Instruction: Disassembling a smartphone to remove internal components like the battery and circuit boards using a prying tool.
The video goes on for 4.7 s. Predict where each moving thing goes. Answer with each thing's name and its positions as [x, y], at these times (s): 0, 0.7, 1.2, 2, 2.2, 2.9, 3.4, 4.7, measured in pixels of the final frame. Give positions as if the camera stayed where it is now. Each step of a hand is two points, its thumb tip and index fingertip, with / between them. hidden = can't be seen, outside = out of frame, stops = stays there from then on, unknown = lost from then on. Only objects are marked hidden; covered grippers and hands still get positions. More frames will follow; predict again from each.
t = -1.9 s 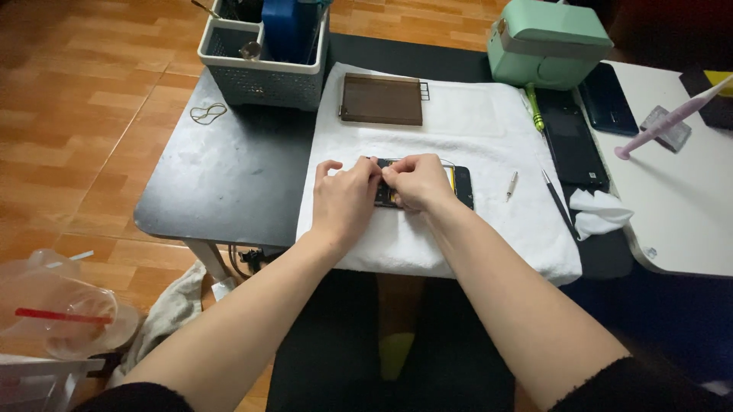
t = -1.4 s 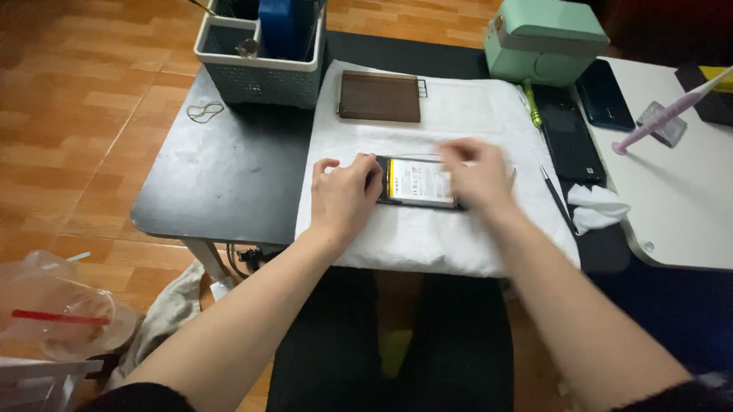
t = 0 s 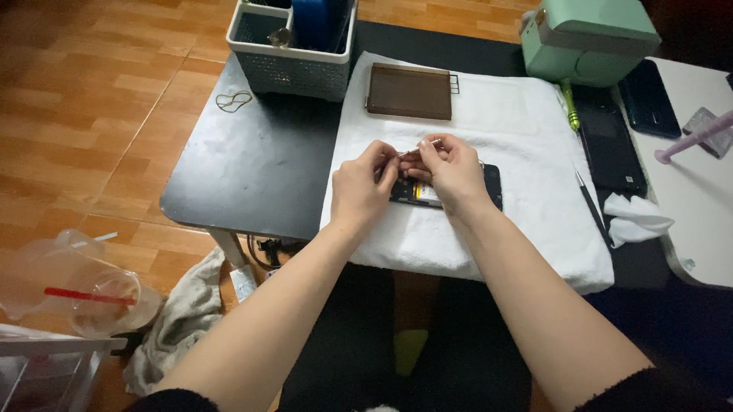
small silver screwdriver bit: [421, 148] [419, 145] [417, 147] [414, 145] [412, 144] [388, 141] [383, 142] [385, 147]
left hand: [395, 160]/[395, 158] [394, 158]/[395, 155] [393, 158]/[391, 157] [394, 161]/[386, 161] [394, 165]/[385, 161] [391, 174]/[389, 170] stops
right hand: [424, 141]/[422, 141] [420, 135]/[414, 141] [418, 135]/[412, 141] [414, 131]/[410, 142] [410, 130]/[406, 140] [384, 128]/[387, 132] [381, 135]/[385, 136] [376, 131]/[400, 146]

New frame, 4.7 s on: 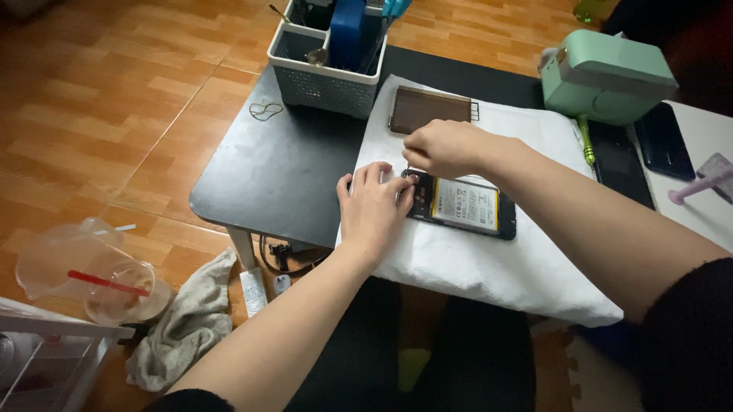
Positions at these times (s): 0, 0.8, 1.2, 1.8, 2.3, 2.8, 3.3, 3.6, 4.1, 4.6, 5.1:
small silver screwdriver bit: [409, 165] [391, 149] [408, 153] [414, 157] [410, 161] [410, 162] [409, 164] [409, 164] hidden hidden hidden
left hand: [410, 191]/[407, 187] [410, 191]/[409, 186] [409, 190]/[408, 185] [410, 190]/[409, 187] [409, 190]/[408, 187] [409, 191]/[408, 186] [409, 191]/[406, 187] [409, 192]/[407, 187] [407, 195]/[403, 193] [407, 195]/[406, 190] [390, 138]/[394, 135]
right hand: [400, 149]/[422, 165] [382, 161]/[378, 142] [408, 150]/[401, 141] [414, 149]/[411, 144] [412, 155]/[405, 151] [413, 155]/[409, 157] [406, 148]/[424, 162] [410, 155]/[413, 155] [405, 171]/[403, 160] [404, 160]/[421, 160] [425, 191]/[431, 208]

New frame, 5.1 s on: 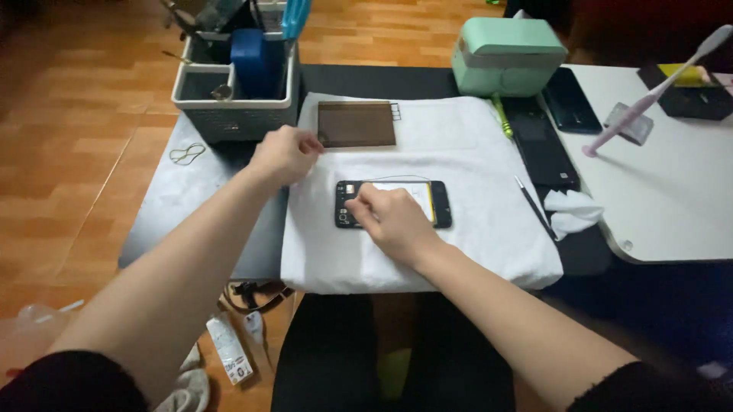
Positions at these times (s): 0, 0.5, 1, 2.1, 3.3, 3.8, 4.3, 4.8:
small silver screwdriver bit: hidden hidden hidden [392, 184] [382, 177] [370, 185] stops
left hand: [315, 155]/[320, 151] [321, 139]/[325, 133] [324, 140]/[322, 136] [336, 204]/[336, 189] [352, 206]/[346, 181] [354, 211]/[341, 174] [358, 210]/[351, 177] [359, 209]/[350, 183]
right hand: [352, 201]/[364, 214] [354, 199]/[365, 213] [354, 199]/[363, 212] [378, 182]/[385, 187] [365, 168]/[371, 177] [351, 179]/[358, 189] [359, 176]/[364, 186] [357, 177]/[363, 188]

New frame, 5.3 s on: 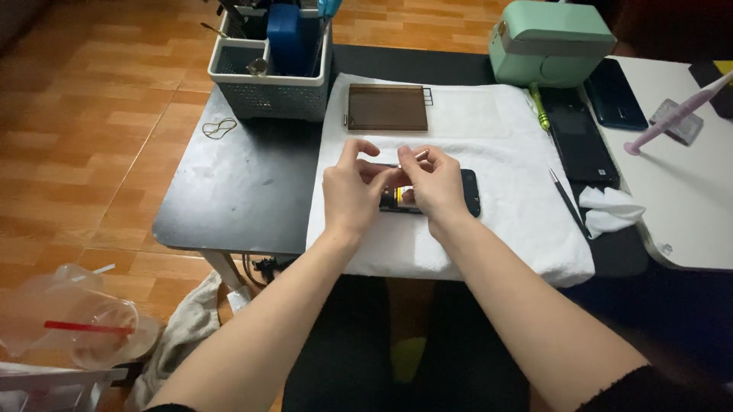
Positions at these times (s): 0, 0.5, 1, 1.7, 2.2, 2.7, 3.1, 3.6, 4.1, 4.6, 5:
left hand: [395, 173]/[378, 155] [398, 170]/[388, 157] [400, 174]/[398, 164] [407, 175]/[400, 179] [397, 181]/[396, 184] [399, 179]/[399, 178] stops
right hand: [399, 146]/[400, 163] [404, 147]/[399, 168] [412, 146]/[412, 164] [414, 149]/[414, 162] [415, 153]/[416, 165] [410, 150]/[414, 167] [419, 149]/[415, 165] [417, 147]/[414, 166] [413, 145]/[413, 163] stops

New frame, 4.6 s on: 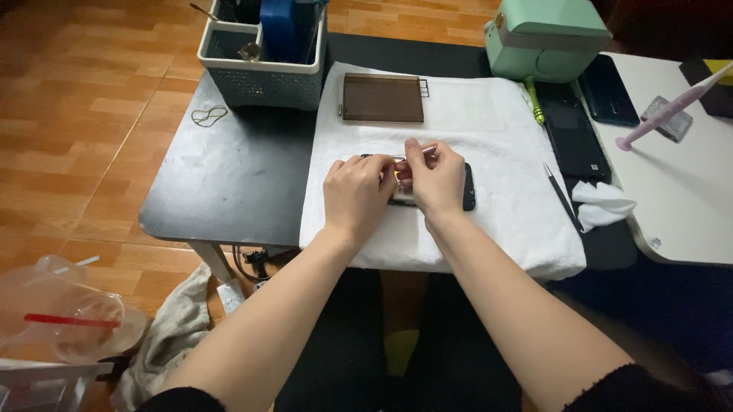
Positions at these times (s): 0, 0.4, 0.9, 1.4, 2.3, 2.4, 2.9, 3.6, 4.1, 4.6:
small silver screwdriver bit: [419, 154] [419, 153] [418, 150] [413, 138] [390, 144] [390, 144] [386, 150] stops
left hand: [388, 167]/[389, 164] [390, 169]/[389, 167] [391, 170]/[391, 168] [387, 177]/[380, 167] [373, 188]/[379, 171] stops
right hand: [408, 138]/[408, 155] [405, 140]/[406, 156] [405, 139]/[406, 158] [399, 127]/[403, 145] [376, 138]/[391, 146] [378, 139]/[391, 147] [358, 121]/[404, 155] [368, 132]/[398, 147] [382, 140]/[402, 150] [383, 143]/[387, 145]

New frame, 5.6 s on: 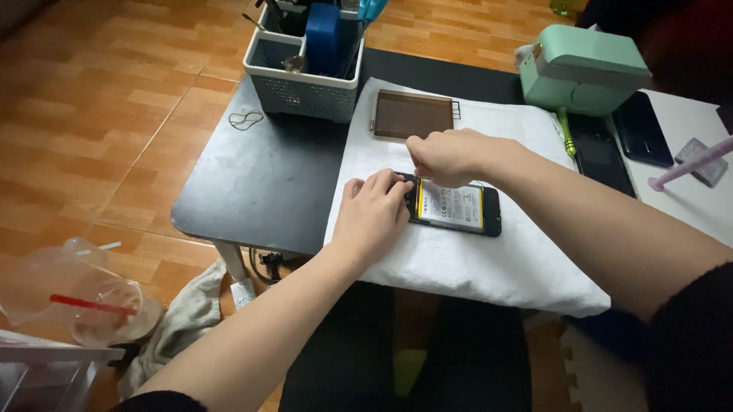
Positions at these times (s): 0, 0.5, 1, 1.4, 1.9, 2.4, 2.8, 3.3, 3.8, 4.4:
small silver screwdriver bit: [417, 174] [426, 185] [436, 197] [436, 195] [439, 195] [439, 193] [443, 189] [445, 185] [444, 170] [452, 178]
left hand: [399, 206]/[408, 190] [402, 203]/[408, 188] [377, 122]/[382, 121] [379, 113]/[380, 115] [387, 117]/[384, 116] [379, 123]/[375, 125] [381, 129]/[382, 143] [382, 173]/[390, 161] [384, 186]/[390, 180] [389, 188]/[391, 183]
right hand: [417, 168]/[422, 163] [426, 165]/[438, 162] [417, 192]/[420, 199] [418, 192]/[418, 198] [419, 191]/[417, 198] [421, 191]/[419, 199] [426, 182]/[423, 187] [424, 183]/[427, 185] [435, 174]/[441, 164] [440, 185]/[443, 176]

